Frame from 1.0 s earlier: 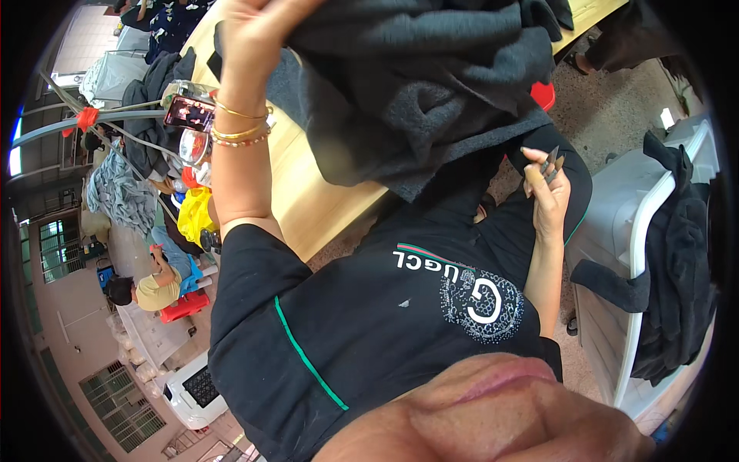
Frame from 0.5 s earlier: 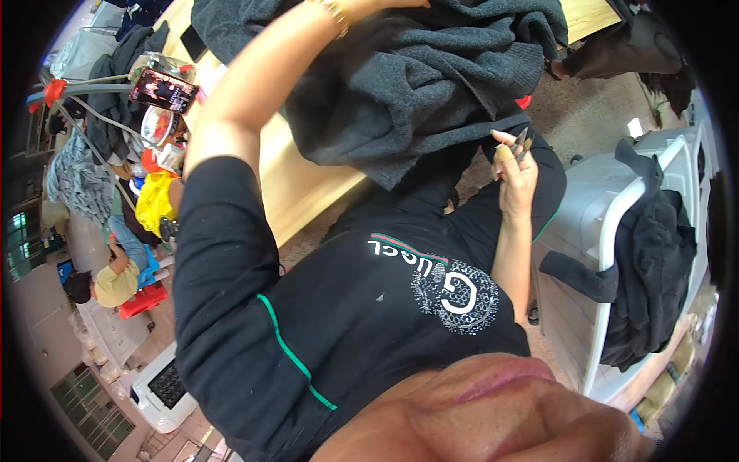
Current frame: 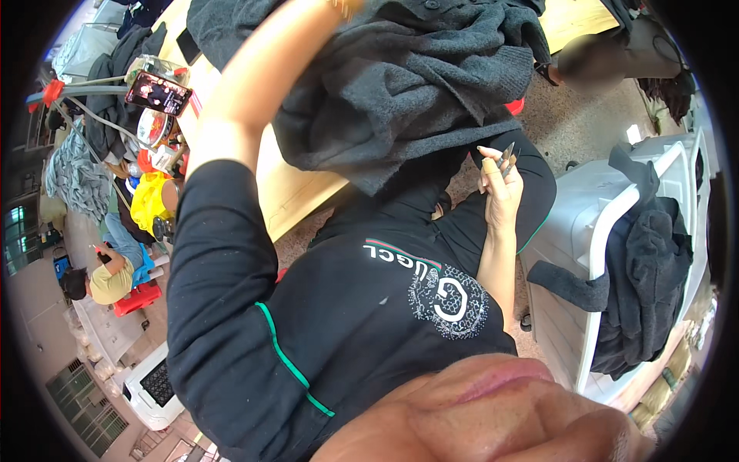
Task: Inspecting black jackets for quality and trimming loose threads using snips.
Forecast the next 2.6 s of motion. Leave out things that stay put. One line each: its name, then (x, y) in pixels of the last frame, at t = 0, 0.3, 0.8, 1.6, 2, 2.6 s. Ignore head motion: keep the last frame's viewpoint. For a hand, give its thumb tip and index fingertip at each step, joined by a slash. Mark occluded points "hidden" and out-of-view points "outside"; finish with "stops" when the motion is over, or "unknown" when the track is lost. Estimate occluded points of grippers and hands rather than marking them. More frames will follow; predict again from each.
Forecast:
dark gray knit jacket with buttons: (398, 81) (403, 85) (395, 120) (397, 102) (391, 110) (384, 112)
small metal thread snips: (506, 163) (503, 157) (517, 159) (448, 104) (424, 80) (403, 73)
left hand: outside (406, 1)/outside (325, 98)/(317, 83) (342, 67)/(376, 71) (355, 80)/(373, 93) (356, 81)/(369, 95)
right hand: (490, 159)/(484, 149) (484, 156)/(477, 146) (487, 160)/(489, 139) (439, 116)/(440, 89) (415, 94)/(419, 62) (402, 86)/(400, 53)

